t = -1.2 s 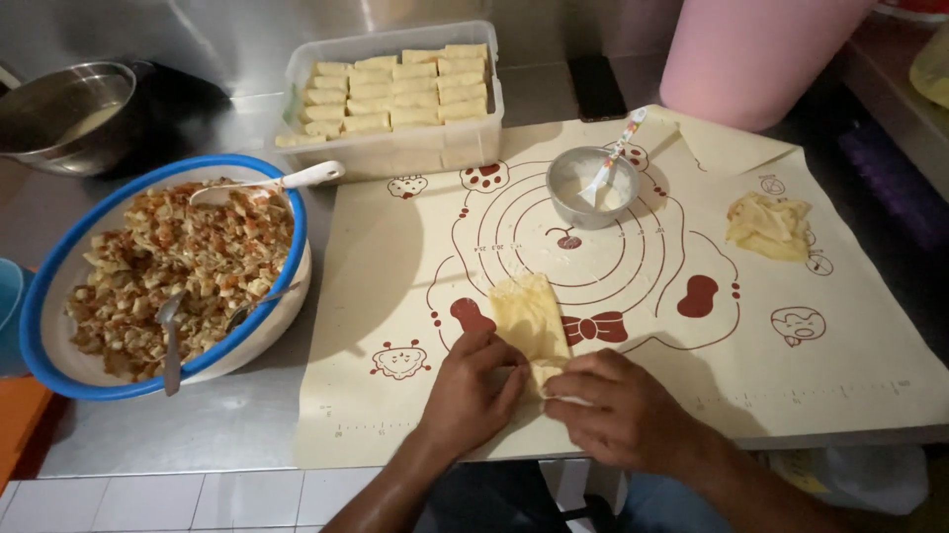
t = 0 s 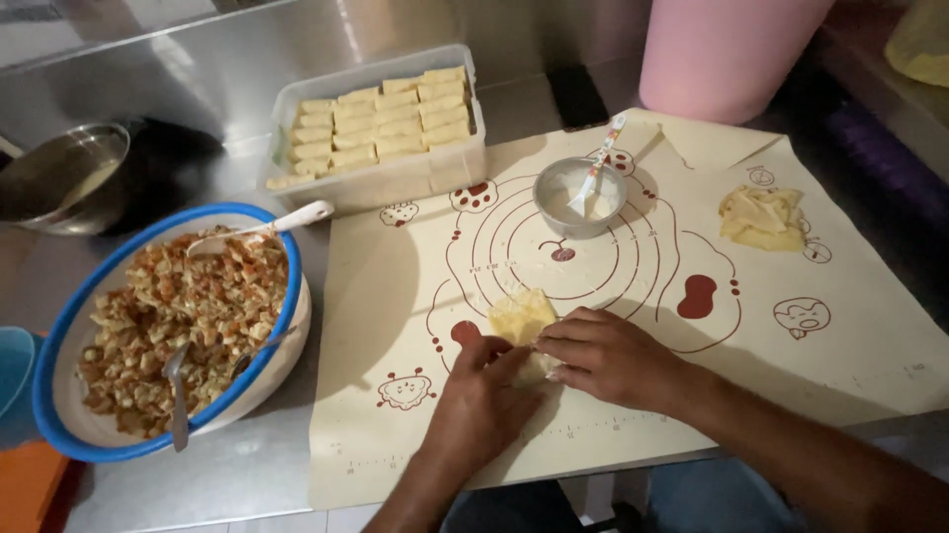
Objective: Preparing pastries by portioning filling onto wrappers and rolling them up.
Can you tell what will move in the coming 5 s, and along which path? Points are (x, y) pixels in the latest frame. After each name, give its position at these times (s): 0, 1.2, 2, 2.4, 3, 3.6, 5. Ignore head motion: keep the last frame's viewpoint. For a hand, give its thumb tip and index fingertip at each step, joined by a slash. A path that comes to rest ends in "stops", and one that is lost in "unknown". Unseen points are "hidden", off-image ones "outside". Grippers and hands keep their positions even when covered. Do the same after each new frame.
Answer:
yellow filled pastry wrapper roll: (526, 335) (526, 320) (510, 297) (499, 289) (423, 192) (285, 149) (279, 163)
left hand: (538, 386)/(529, 348) (514, 320)/(505, 320) (439, 247)/(440, 234) (433, 251)/(432, 227) (415, 244)/(409, 218) (414, 249)/(412, 218) (451, 258)/(450, 227)
right hand: (550, 373)/(535, 343) (534, 311)/(543, 318) (511, 266)/(506, 262) (515, 308)/(492, 281) (437, 205)/(436, 220) (300, 159)/(296, 139) (637, 117)/(622, 99)

